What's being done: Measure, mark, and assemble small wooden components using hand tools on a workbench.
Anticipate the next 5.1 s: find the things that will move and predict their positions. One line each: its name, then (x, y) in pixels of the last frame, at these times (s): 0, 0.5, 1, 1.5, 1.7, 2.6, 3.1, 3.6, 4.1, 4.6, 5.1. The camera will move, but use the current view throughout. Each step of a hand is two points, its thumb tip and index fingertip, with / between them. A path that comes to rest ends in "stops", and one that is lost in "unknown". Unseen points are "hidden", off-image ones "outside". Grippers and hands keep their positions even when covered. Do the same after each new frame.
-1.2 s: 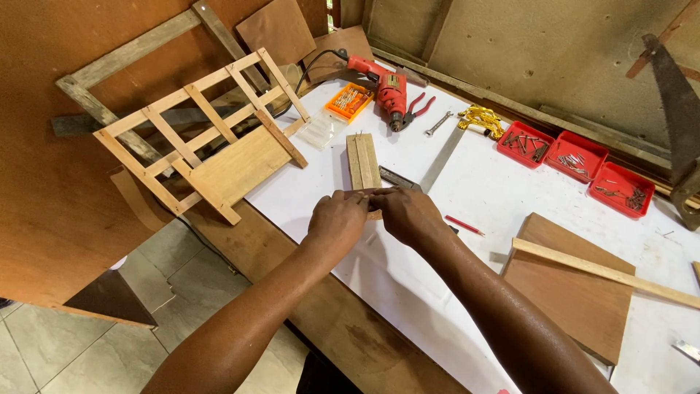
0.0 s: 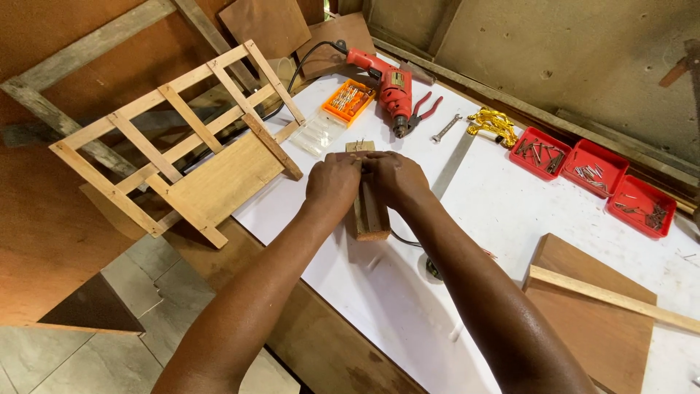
dark red sandpaper block: (362, 162) (369, 213) (368, 227) (364, 165) (365, 153) (371, 206) (369, 229) (366, 169) (362, 153) (365, 202) (361, 259)
left hand: (348, 179)/(350, 169) (350, 230)/(354, 218) (350, 248)/(353, 233) (350, 183)/(353, 173) (350, 166)/(353, 159) (354, 222)/(360, 204) (356, 249)/(358, 237) (351, 190)/(353, 177) (347, 169)/(351, 155) (348, 219)/(355, 199) (340, 276)/(348, 255)
right hand: (370, 172)/(359, 161) (382, 229)/(364, 216) (393, 237)/(365, 234) (373, 179)/(362, 171) (371, 166)/(363, 156) (375, 225)/(366, 214) (393, 237)/(369, 235) (376, 181)/(366, 170) (366, 159)/(358, 150) (372, 216)/(363, 203) (382, 270)/(365, 259)

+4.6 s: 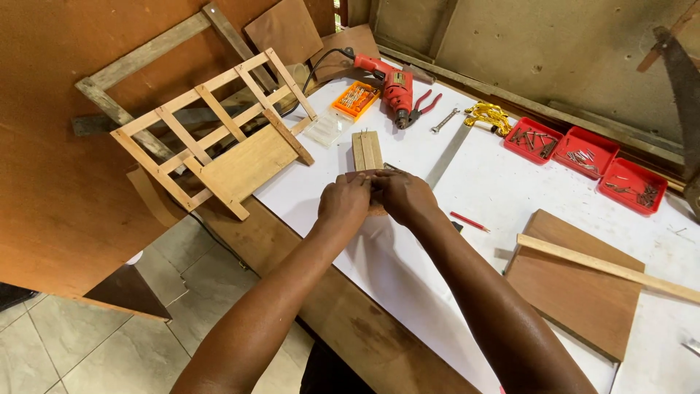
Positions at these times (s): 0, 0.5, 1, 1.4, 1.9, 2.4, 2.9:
dark red sandpaper block: (372, 181) (369, 228) (329, 233) (345, 231) stops
left hand: (356, 196)/(363, 178) (350, 244)/(358, 226) (324, 251)/(331, 233) (365, 188)/(361, 183) (374, 196)/(373, 173) (371, 189)/(371, 167) (371, 188)/(366, 163)
right hand: (378, 192)/(370, 181) (388, 234)/(372, 226) (348, 244)/(338, 223) (370, 205)/(372, 187) (382, 194)/(381, 179) (373, 206)/(377, 190) (374, 200)/(374, 184)

